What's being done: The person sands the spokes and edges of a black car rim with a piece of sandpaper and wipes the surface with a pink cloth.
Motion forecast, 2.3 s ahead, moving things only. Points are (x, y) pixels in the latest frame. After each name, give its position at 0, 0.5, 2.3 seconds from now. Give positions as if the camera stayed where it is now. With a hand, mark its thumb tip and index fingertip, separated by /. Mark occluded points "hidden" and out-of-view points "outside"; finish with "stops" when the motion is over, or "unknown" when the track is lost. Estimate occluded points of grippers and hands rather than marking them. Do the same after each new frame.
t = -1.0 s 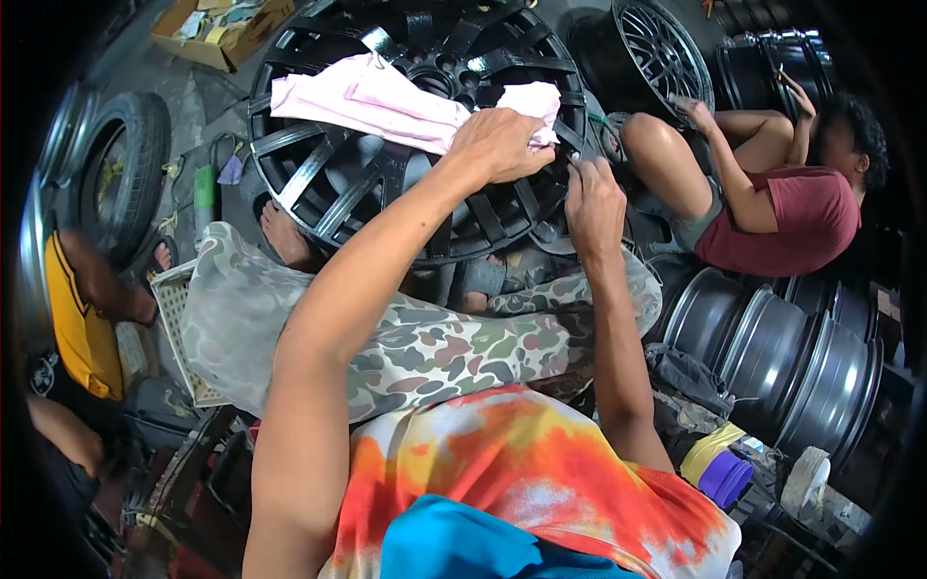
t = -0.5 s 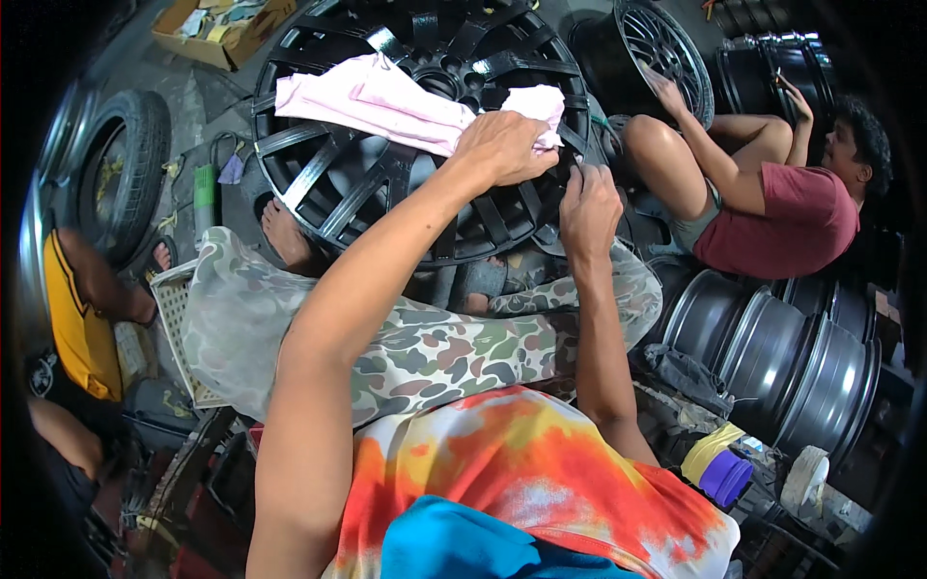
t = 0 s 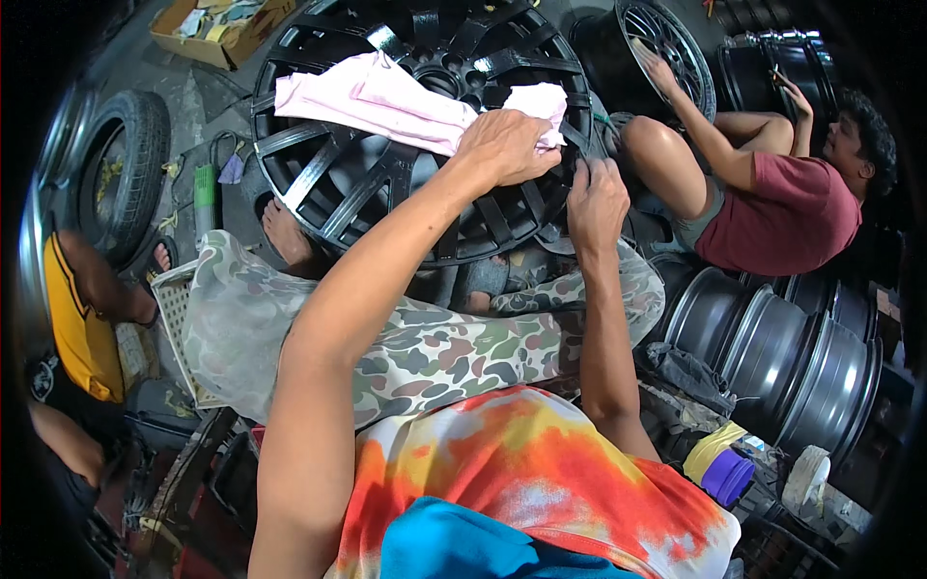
pink cloth: (411, 109) (413, 110) (433, 119)
small gray piece of sandpaper: (579, 148) (582, 149) (592, 198)
left hand: (554, 149)/(539, 133) (554, 145)/(551, 123) (543, 165)/(568, 151)
right hand: (583, 157)/(584, 159) (583, 156)/(584, 163) (595, 194)/(610, 194)

